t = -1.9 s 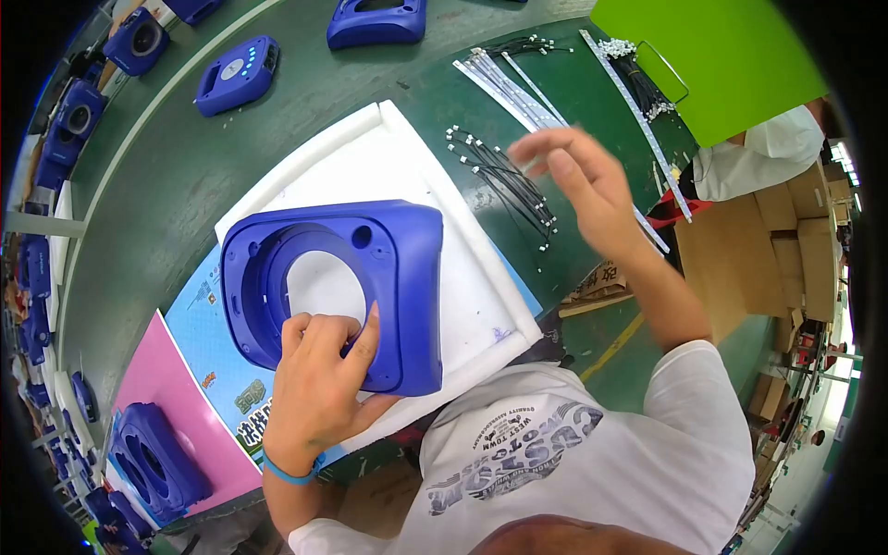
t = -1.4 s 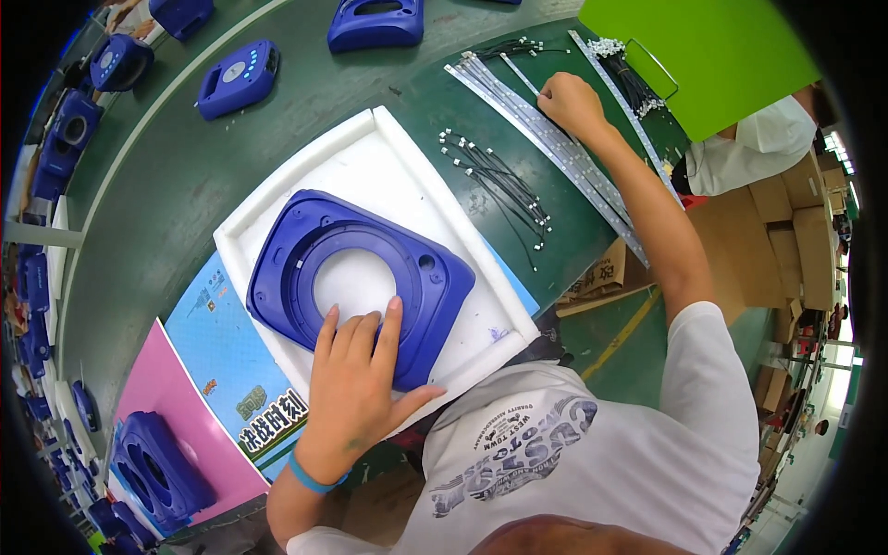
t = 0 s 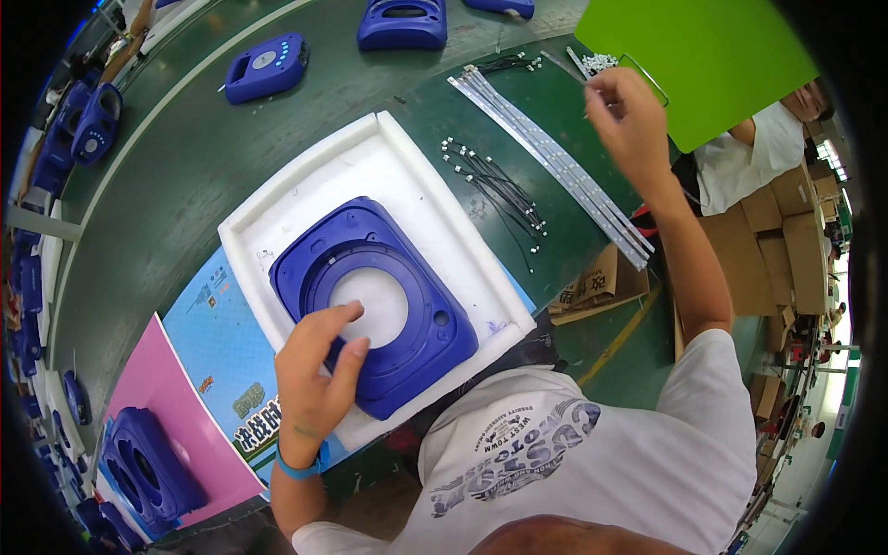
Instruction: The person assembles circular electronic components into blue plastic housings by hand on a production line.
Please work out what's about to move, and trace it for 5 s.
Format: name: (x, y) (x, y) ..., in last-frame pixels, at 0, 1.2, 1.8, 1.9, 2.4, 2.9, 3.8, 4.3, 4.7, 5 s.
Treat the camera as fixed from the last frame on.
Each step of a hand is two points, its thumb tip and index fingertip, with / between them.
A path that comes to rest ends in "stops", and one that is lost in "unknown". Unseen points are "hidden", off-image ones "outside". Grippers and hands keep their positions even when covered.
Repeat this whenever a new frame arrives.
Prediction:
LED strip with black wire: (604, 100) (326, 450) (332, 456) (332, 460) (337, 465) (339, 469) (336, 473) (342, 477) (341, 426) (381, 372)
left hand: (366, 348)/(359, 310) (275, 321)/(283, 294) (307, 325)/(309, 297) (324, 327)/(324, 301) (341, 330)/(341, 306) (337, 331)/(335, 304) (328, 308)/(324, 282) (310, 289)/(311, 274) (311, 292)/(308, 279) (317, 282)/(312, 272)
right hand: (589, 94)/(593, 85) (374, 300)/(360, 281) (352, 274)/(345, 267) (347, 269)/(339, 264) (347, 266)/(343, 260) (354, 267)/(339, 255) (284, 185)/(293, 167) (415, 516)/(391, 520) (476, 380)/(468, 403) (448, 222)/(426, 221)

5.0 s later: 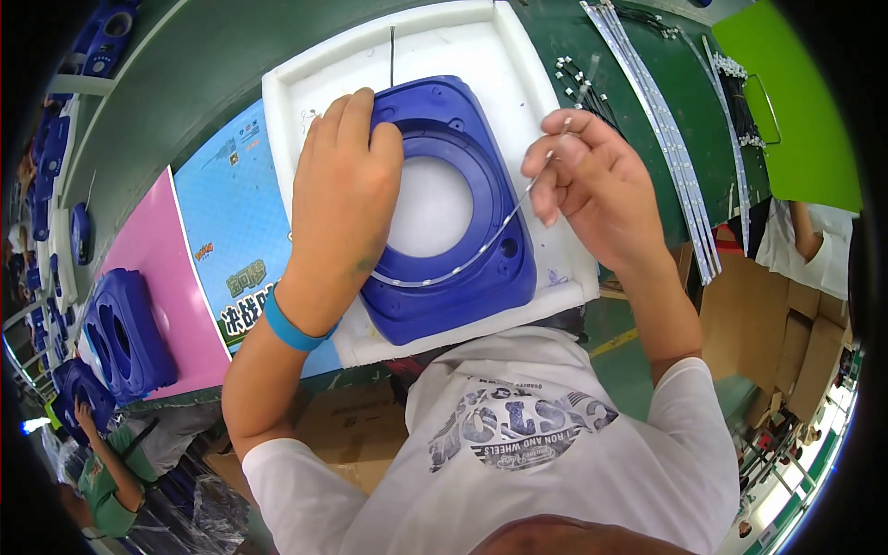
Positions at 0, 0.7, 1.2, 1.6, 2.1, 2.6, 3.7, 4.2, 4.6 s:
blue plastic housing: (436, 211) (436, 213) (440, 214) (441, 213) (434, 212) (445, 212) outside stops
blue plastic housing: (133, 332) (133, 332) (133, 332) (133, 332) (133, 332) (133, 332) (121, 343) (188, 276) (175, 280)
left hand: (377, 153)/(374, 141) (390, 145)/(388, 108) (417, 158)/(426, 132) (412, 161)/(423, 143) (333, 187)/(331, 169) (335, 192)/(335, 171) (141, 278)/(117, 301) (173, 352)/(178, 310) (215, 378)/(185, 319)
right hand: (571, 138)/(540, 126) (487, 162)/(475, 139) (486, 170)/(468, 150) (490, 172)/(479, 150) (496, 333)/(478, 265) (494, 325)/(487, 265) (475, 208)/(455, 194) (468, 212)/(456, 197) (468, 212)/(457, 199)

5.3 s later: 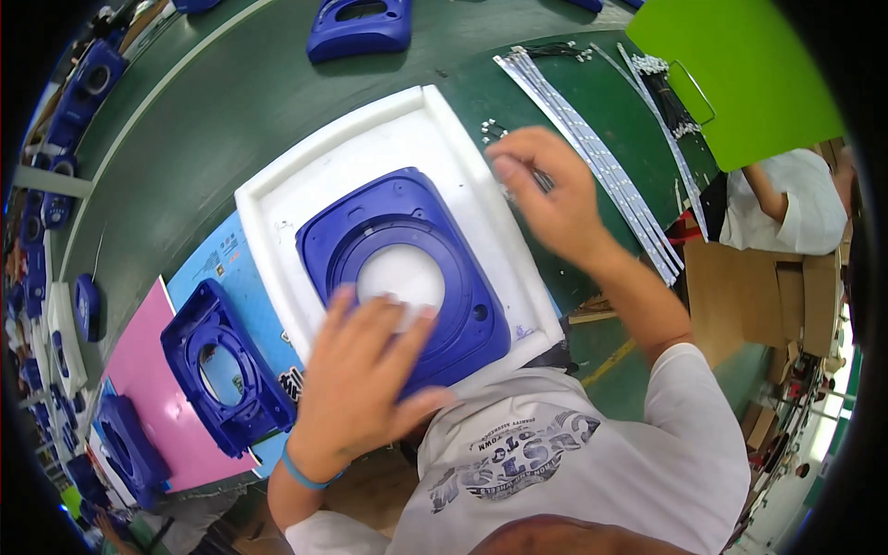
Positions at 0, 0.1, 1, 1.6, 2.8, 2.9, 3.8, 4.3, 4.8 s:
LED strip with black wire: hidden hidden (665, 135) (673, 141) (324, 172) (337, 186) (330, 413) (332, 417) (332, 423)
left hand: (443, 392)/(428, 315) (331, 332)/(298, 281) (276, 329)/(267, 305) (306, 330)/(304, 313) (275, 221)/(291, 163) (289, 227)/(306, 171) (326, 274)/(327, 249) stops
right hand: (500, 169)/(494, 155) (529, 129)/(529, 114) (636, 38)/(632, 31) (623, 61)/(621, 53) (370, 228)/(359, 172) (365, 241)/(352, 201) (385, 233)/(377, 229) (400, 234)/(404, 231) (383, 240)/(395, 241)

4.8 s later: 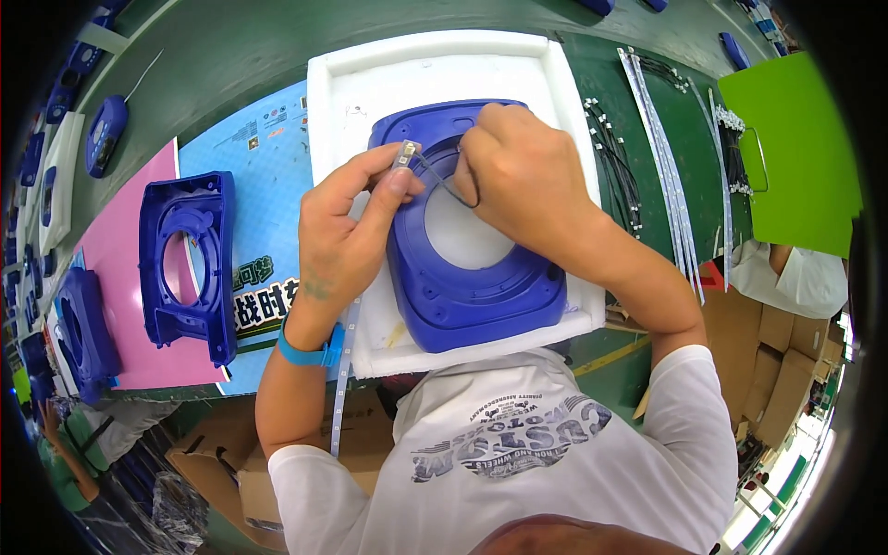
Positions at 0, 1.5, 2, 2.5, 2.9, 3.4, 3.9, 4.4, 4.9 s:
blue plastic housing: (470, 226) (470, 226) (475, 219) (479, 224) (478, 223) (485, 224) (496, 227) stops
LED strip with black wire: (346, 350) (319, 406) (358, 409) (372, 340) (464, 289) (468, 301) (476, 300) stops
left hand: (405, 177)/(410, 150) (431, 190)/(444, 164) (433, 171)/(443, 156) (432, 159)/(439, 146) (433, 162)/(438, 146) (450, 161)/(451, 141) (469, 185)/(485, 151) (487, 199)/(503, 167) (497, 173)/(506, 165)
right hand: (469, 164)/(486, 169) (423, 66)/(439, 97) (449, 371)/(417, 356) (486, 431)/(486, 419) (639, 215)/(607, 195) (550, 200)/(533, 151) (550, 208)/(540, 167) (543, 210)/(531, 178) (549, 206)/(540, 168)

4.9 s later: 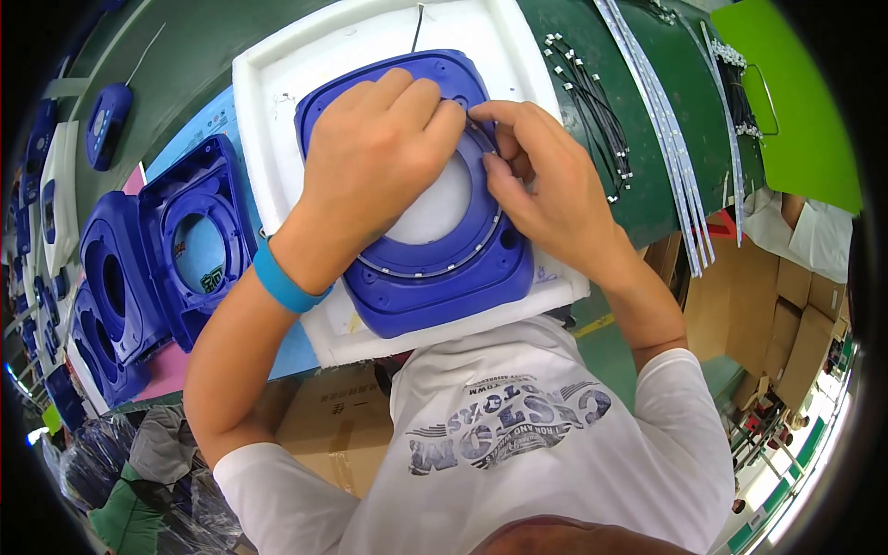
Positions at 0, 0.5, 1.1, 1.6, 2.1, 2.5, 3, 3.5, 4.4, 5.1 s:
blue plastic housing: (425, 194) (414, 188) hidden hidden outside outside outside hidden hidden hidden
blue plastic housing: (198, 243) (198, 243) (198, 244) (282, 89) (402, 179) (415, 201) stops
LED strip with black wire: hidden hidden hidden hidden hidden (663, 121) (697, 108) (756, 131) (326, 345) (305, 352)
left hand: (428, 135)/(434, 125) (284, 205)/(265, 161) (242, 304)/(200, 225) (296, 292)/(247, 260) (426, 332)/(467, 244) (415, 249)/(411, 202) (403, 224)/(405, 209) (404, 226)/(406, 213) (291, 127)/(338, 60) (294, 140)/(313, 101)
right hand: (499, 162)/(479, 119) (492, 305)/(475, 264) (393, 142)/(323, 55) (463, 207)/(491, 136) (610, 110)/(615, 75) (621, 45)/(630, 49) (682, 32)/(681, 35) (752, 36)/(746, 32) (368, 157)/(353, 53) (396, 135)/(388, 129)

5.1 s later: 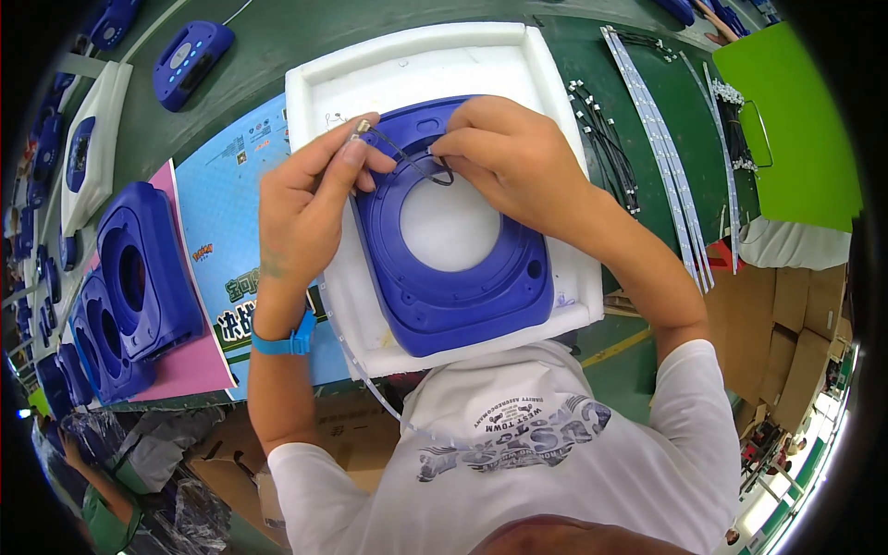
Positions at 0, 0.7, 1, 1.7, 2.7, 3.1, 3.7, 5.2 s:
LED strip with black wire: (350, 354) (359, 382) (390, 382) (394, 376) (381, 331) (451, 278) (448, 293) (452, 294)
left hand: (363, 150)/(379, 119) (379, 161)/(390, 133) (430, 170)/(434, 148) (434, 173)/(441, 149) (408, 157)/(413, 145) (415, 158)/(415, 144) (425, 144)/(428, 114) (451, 166)/(464, 143)
right hand: (451, 161)/(447, 154) (422, 114)/(420, 99) (400, 85)/(448, 120) (415, 56)/(424, 74) (516, 393)/(510, 382) (588, 267)/(584, 246) (519, 186)/(500, 143) (520, 195)/(505, 141)

